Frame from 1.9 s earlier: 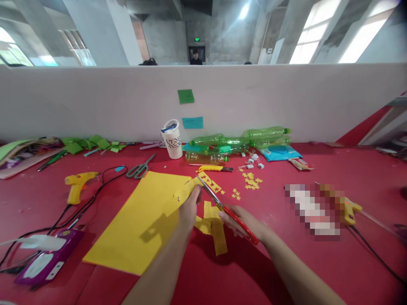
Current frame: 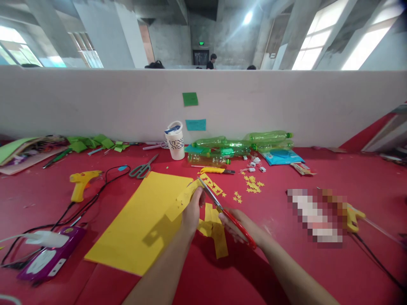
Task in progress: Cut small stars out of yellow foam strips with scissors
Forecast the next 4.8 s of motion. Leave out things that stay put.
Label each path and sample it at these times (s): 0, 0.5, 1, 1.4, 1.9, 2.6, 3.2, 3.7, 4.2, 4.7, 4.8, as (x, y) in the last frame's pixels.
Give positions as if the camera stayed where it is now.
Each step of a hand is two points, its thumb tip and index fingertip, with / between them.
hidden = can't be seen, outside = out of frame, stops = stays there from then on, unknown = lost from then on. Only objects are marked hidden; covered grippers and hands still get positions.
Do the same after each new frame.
red-handled scissors: (228, 214) (228, 214) (228, 214) (236, 207) (236, 208) (229, 211) (229, 213) (229, 212) (231, 212) stops
yellow foam strip with star cutout: (188, 193) (188, 194) (189, 193) (194, 187) (200, 193) (209, 200) (209, 201) (209, 201) (201, 200) (197, 201) (197, 201)
left hand: (199, 189)/(202, 203) (199, 189)/(203, 202) (200, 189)/(203, 201) (199, 190)/(198, 184) (204, 186)/(204, 186) (205, 188)/(207, 193) (203, 188)/(207, 190) (204, 188)/(208, 189) (202, 187)/(203, 192) stops
right hand: (219, 215)/(226, 223) (220, 216)/(228, 224) (220, 216)/(228, 224) (229, 208)/(235, 216) (229, 213)/(234, 217) (223, 213)/(229, 225) (221, 213)/(227, 225) (222, 214)/(230, 224) (224, 214)/(232, 223) (227, 216)/(233, 224) (227, 216)/(233, 224)

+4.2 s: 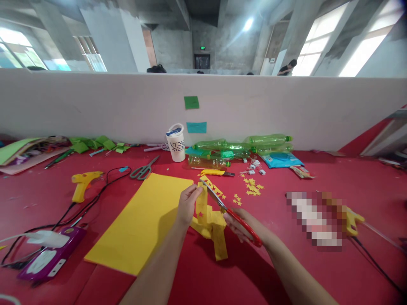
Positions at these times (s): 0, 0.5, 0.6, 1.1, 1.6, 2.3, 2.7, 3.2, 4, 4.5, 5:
red-handled scissors: (231, 213) (232, 214) (232, 214) (234, 214) (234, 215) (236, 207) (232, 211) (229, 215) stops
yellow foam strip with star cutout: (202, 202) (197, 203) (197, 203) (196, 203) (195, 203) (209, 182) (203, 183) (185, 183) (182, 186) stops
left hand: (203, 188)/(203, 193) (201, 188)/(202, 193) (201, 188)/(202, 193) (201, 189)/(201, 194) (201, 190)/(201, 196) (210, 191)/(220, 196) (202, 185)/(211, 193) (198, 186)/(200, 191) stops
right hand: (224, 216)/(232, 225) (227, 218)/(233, 226) (227, 218)/(233, 226) (228, 219)/(233, 225) (228, 218)/(234, 227) (229, 206)/(233, 219) (225, 212)/(231, 223) (222, 219)/(231, 223) stops

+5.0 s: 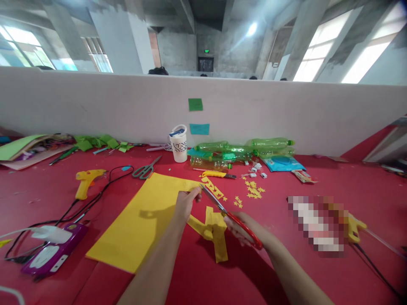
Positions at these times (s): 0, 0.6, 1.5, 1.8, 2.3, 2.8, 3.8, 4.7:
yellow foam strip with star cutout: (184, 186) (184, 186) (189, 191) (189, 191) (189, 192) (189, 192) (191, 173) (194, 172)
right hand: (225, 221)/(232, 229) (225, 220)/(232, 229) (222, 219)/(224, 230) (221, 219)/(223, 231) (220, 217)/(224, 230) (220, 217)/(226, 229) (223, 218)/(230, 230) (223, 218)/(231, 229)

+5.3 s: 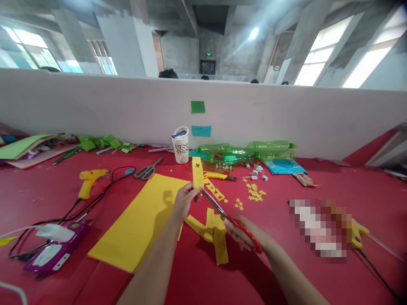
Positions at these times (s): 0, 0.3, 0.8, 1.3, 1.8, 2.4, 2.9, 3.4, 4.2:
yellow foam strip with star cutout: (198, 174) (199, 173) (199, 175) (193, 174) (185, 177) (186, 178) (189, 175) (204, 175) (207, 179)

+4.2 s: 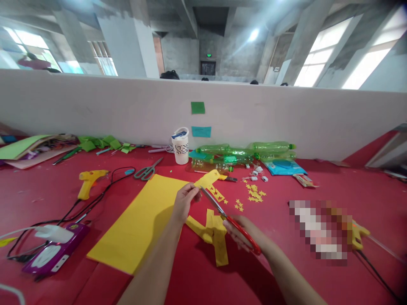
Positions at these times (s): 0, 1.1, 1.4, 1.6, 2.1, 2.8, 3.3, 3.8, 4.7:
yellow foam strip with star cutout: (207, 180) (214, 183) (214, 184) (214, 184) (213, 186) (211, 179) (205, 177) (206, 173) (214, 186)

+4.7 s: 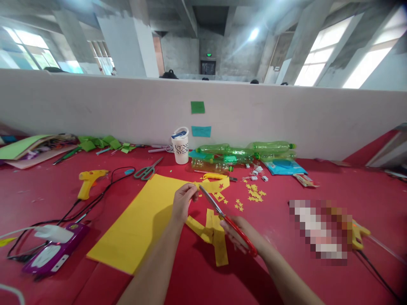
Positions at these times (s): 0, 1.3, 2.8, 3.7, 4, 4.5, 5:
yellow foam strip with star cutout: (214, 186) (206, 196) hidden (214, 190) (214, 189) (212, 184) (211, 186)

